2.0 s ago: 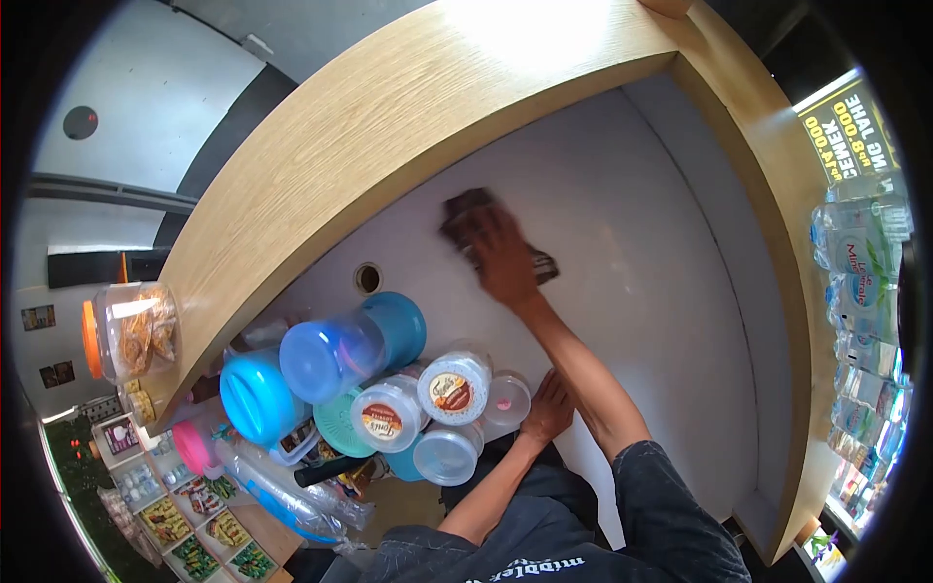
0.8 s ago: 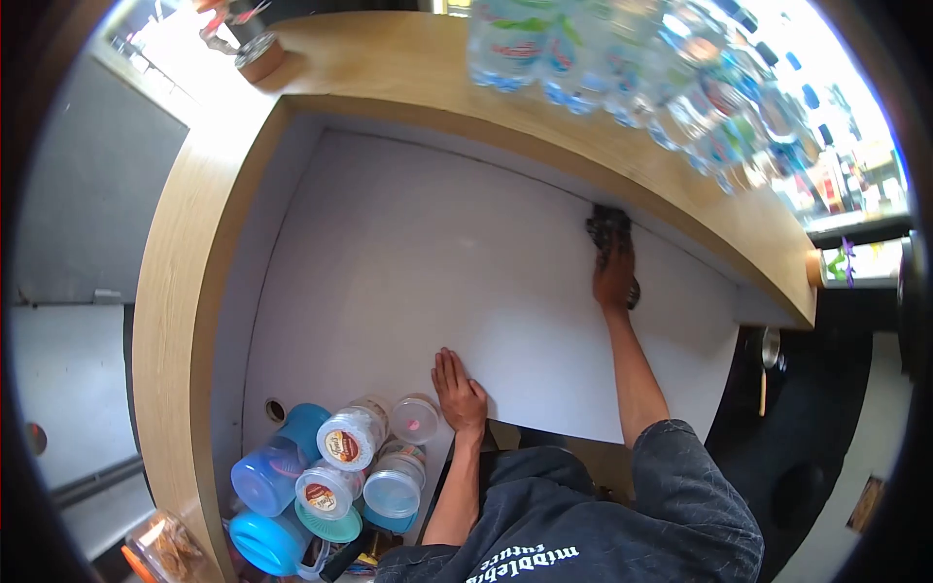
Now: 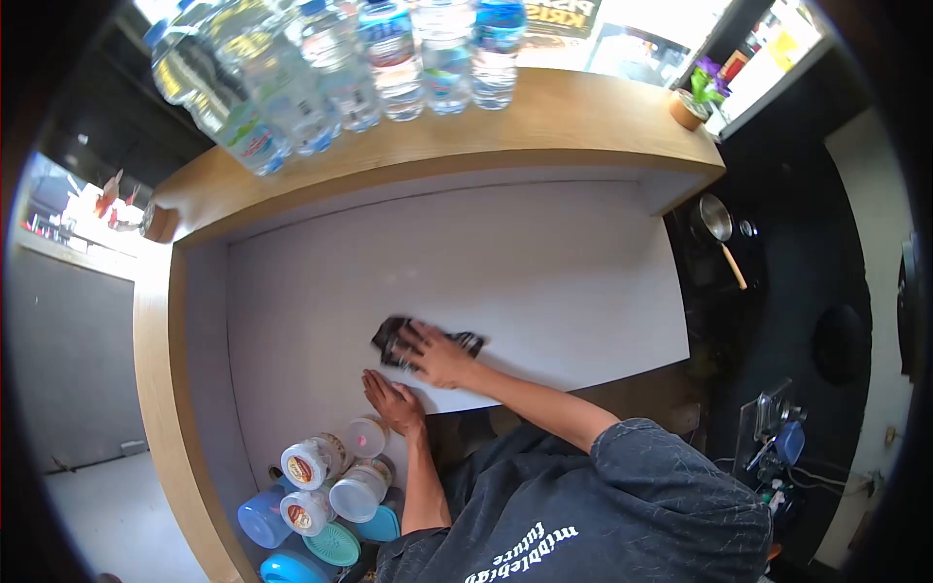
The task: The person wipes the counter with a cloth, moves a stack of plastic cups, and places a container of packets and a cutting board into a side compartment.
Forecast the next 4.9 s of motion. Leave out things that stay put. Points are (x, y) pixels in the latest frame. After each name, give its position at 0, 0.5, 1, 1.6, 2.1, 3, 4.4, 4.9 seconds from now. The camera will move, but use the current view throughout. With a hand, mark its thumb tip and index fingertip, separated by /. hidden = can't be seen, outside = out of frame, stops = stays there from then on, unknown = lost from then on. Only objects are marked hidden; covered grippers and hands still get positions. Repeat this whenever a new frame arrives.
dark plaid cloth: (417, 344) (595, 259) (613, 265) (616, 279) (644, 248) (616, 290) (570, 329) (648, 297)
left hand: (394, 385)/(371, 371) (418, 397)/(391, 386) (442, 402)/(391, 387) (448, 404)/(411, 403) stops
right hand: (414, 374)/(395, 347) (594, 273)/(589, 245) (603, 279)/(610, 253) (616, 305)/(612, 276) (632, 258)/(638, 237) (603, 305)/(613, 274) (578, 340)/(566, 324) (643, 310)/(650, 283)

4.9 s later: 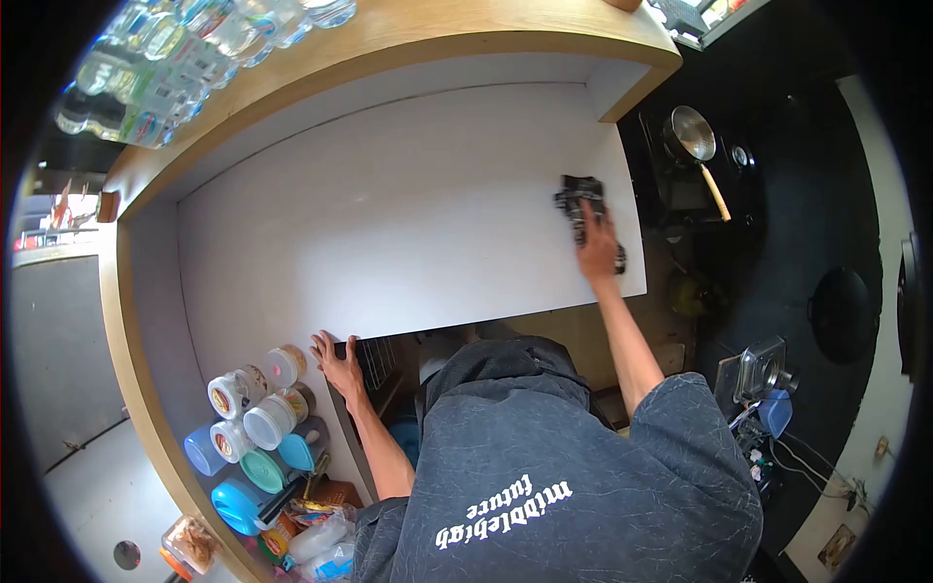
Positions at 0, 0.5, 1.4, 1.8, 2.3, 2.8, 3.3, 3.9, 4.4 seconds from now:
dark plaid cloth: (588, 216) (578, 218) (241, 329) (228, 338) (231, 350) (250, 335) stops
left hand: (353, 337)/(322, 330) (348, 341)/(321, 331) (356, 430)/(363, 425) (363, 445)/(370, 441) (390, 454)/(396, 446) (469, 468)/(475, 460) (404, 568)/(401, 560) (348, 575)/(348, 566) (347, 582)/(346, 575)
right hand: (582, 231)/(587, 199) (572, 237)/(574, 203) (260, 331)/(237, 327) (246, 343)/(225, 343) (238, 356)/(224, 340) (252, 338)/(245, 329) (276, 513)/(281, 513) (341, 571)/(326, 564) (341, 579)/(323, 566)

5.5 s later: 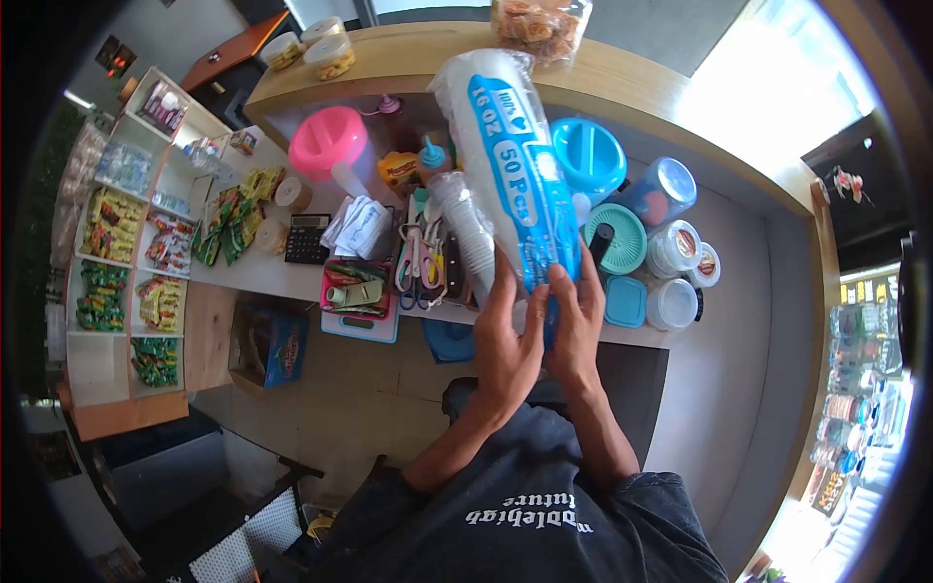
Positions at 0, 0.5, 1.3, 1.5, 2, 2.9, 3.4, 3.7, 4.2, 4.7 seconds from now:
blue-labeled sleeve of plastic cups: (518, 182) (742, 226) (773, 252) (759, 235) (754, 220) stops
clear sleeve of plastic cups: (466, 233) (466, 233) (466, 233) (466, 233) (466, 233) (466, 233) (466, 233) (478, 238) (477, 235) (504, 204)
left hand: (541, 287)/(509, 242) (724, 328)/(717, 269) (755, 268)/(758, 243) (741, 245)/(740, 226) (728, 221)/(730, 207) (822, 307)/(810, 292) (584, 259)/(586, 246) (489, 275)/(465, 257) (492, 270)/(461, 249) (526, 262)/(487, 224)
right hand: (553, 265)/(564, 229) (746, 317)/(741, 294) (766, 262)/(767, 261) (753, 242)/(757, 249) (738, 219)/(752, 234) (769, 283)/(766, 273) (699, 264)/(689, 249) (509, 267)/(514, 239) (492, 264)/(503, 231) (532, 253)/(546, 212)

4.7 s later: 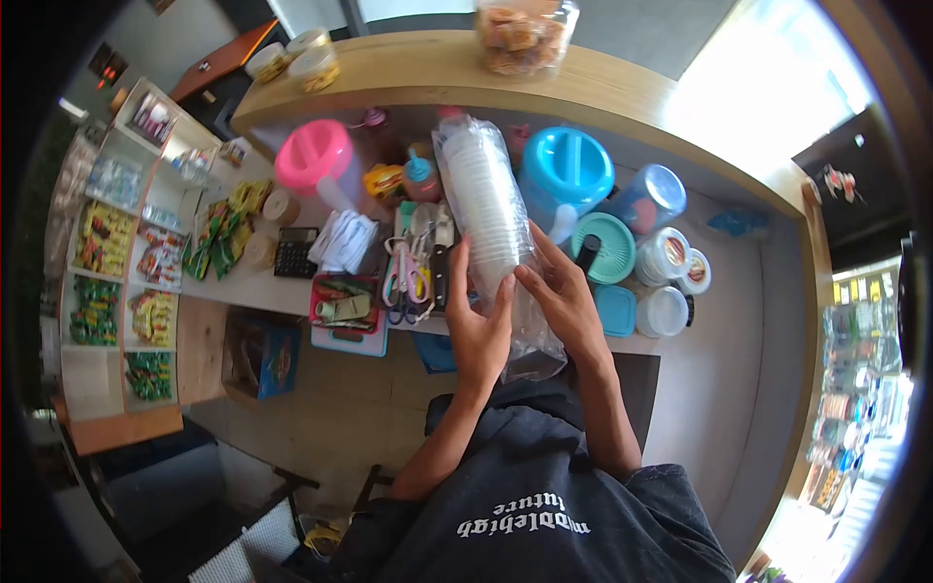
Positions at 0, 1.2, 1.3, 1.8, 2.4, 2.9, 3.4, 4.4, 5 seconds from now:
clear sleeve of plastic cups: (488, 219) (767, 262) (764, 259) (756, 251) (742, 255) stops
left hand: (510, 278)/(470, 241) (753, 275)/(758, 249) (749, 268)/(755, 247) (740, 258)/(748, 242) (761, 280)/(758, 264) (785, 326)/(786, 311) (762, 367)/(767, 358) (313, 312)/(313, 306) (311, 331)/(312, 327)
right hand: (515, 270)/(530, 226) (756, 274)/(762, 278) (756, 268)/(762, 274) (745, 256)/(754, 263) (741, 268)/(743, 268) (768, 310)/(758, 291) (739, 289)/(731, 277) (374, 329)/(381, 313) (383, 331)/(387, 325)

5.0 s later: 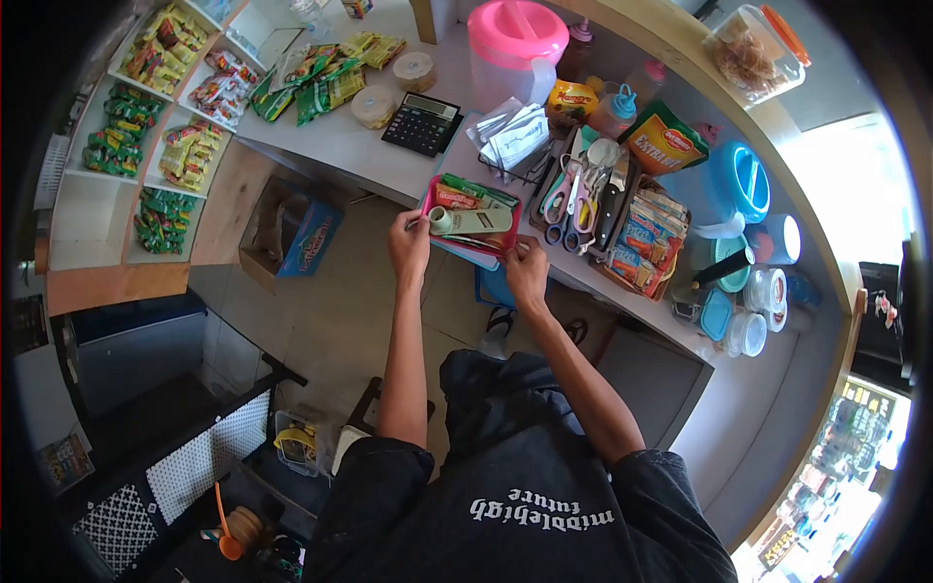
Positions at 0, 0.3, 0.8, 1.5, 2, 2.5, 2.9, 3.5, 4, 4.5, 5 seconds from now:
pink basket with packets and grater: (471, 216) (476, 233) (494, 280) (707, 361) (701, 511) (665, 566) (661, 562) (670, 546) stops
left hand: (424, 216)/(422, 212) (421, 231)/(422, 235) (441, 279)/(438, 249) (672, 386)/(668, 335) (686, 509)/(695, 492) (661, 562)/(670, 554) (667, 555)/(669, 550) (673, 539)/(674, 536) (673, 538)/(674, 533) (672, 537)/(673, 533) (673, 542)/(667, 537)
right hand: (510, 246)/(513, 240) (523, 264)/(526, 256) (560, 293)/(558, 276) (675, 417)/(698, 394) (671, 536)/(680, 532) (639, 577)/(643, 577) (639, 569)/(640, 568) (654, 553)/(655, 553) (654, 553)/(657, 552) (656, 555)/(659, 555) (648, 561)/(648, 556)

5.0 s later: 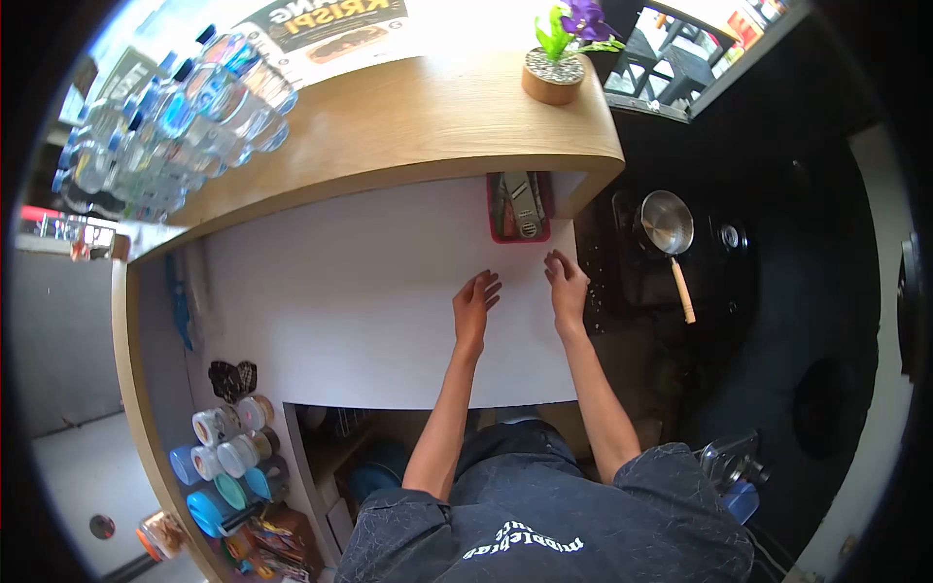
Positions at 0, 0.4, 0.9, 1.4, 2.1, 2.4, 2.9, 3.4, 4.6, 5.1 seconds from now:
wire basket of white packets: outside outside outside outside outside outside outside outside outside (462, 497)
left hand: (482, 277)/(489, 271) (407, 379)/(419, 367) (354, 532)/(354, 520) outside outside outside outside outside outside (440, 519)/(443, 505)
right hand: (555, 259)/(552, 251) (470, 330)/(461, 326) (372, 479)/(371, 474) (341, 565)/(345, 558) outside outside/(288, 582) outside/(297, 582) outside outside/(399, 582) (503, 514)/(516, 488)

